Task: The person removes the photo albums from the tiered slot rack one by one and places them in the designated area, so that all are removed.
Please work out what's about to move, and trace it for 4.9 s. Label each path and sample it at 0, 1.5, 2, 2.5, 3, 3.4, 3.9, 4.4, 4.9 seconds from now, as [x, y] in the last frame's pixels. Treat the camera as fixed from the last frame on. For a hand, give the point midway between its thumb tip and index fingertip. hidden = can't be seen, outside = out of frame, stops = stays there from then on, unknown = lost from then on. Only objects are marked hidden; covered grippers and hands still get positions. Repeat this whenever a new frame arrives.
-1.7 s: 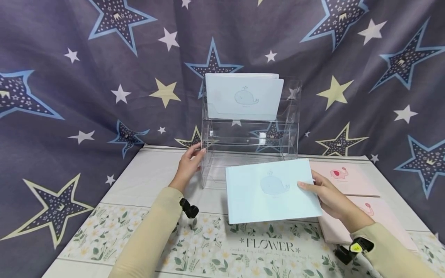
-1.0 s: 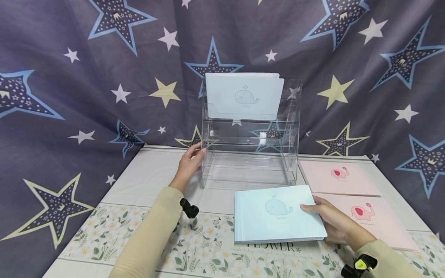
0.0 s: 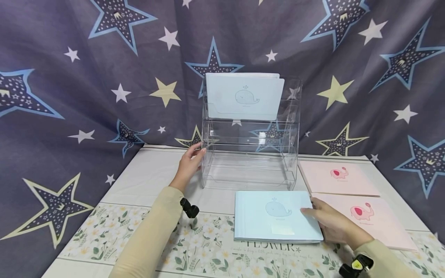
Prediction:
right hand: [297, 203] [300, 152] [294, 116] [282, 96] [275, 92] [271, 93] [265, 94] stops

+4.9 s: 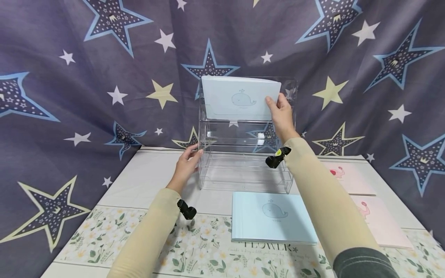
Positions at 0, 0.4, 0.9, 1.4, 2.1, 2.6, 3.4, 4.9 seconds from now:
stack of light blue whale photo albums: [241, 100] [244, 93] [252, 83] [251, 86] [250, 123] [256, 141] [247, 190] [200, 210]
right hand: [262, 95] [266, 91] [278, 82] [281, 84] [281, 105] [287, 126] [272, 168] [219, 197]

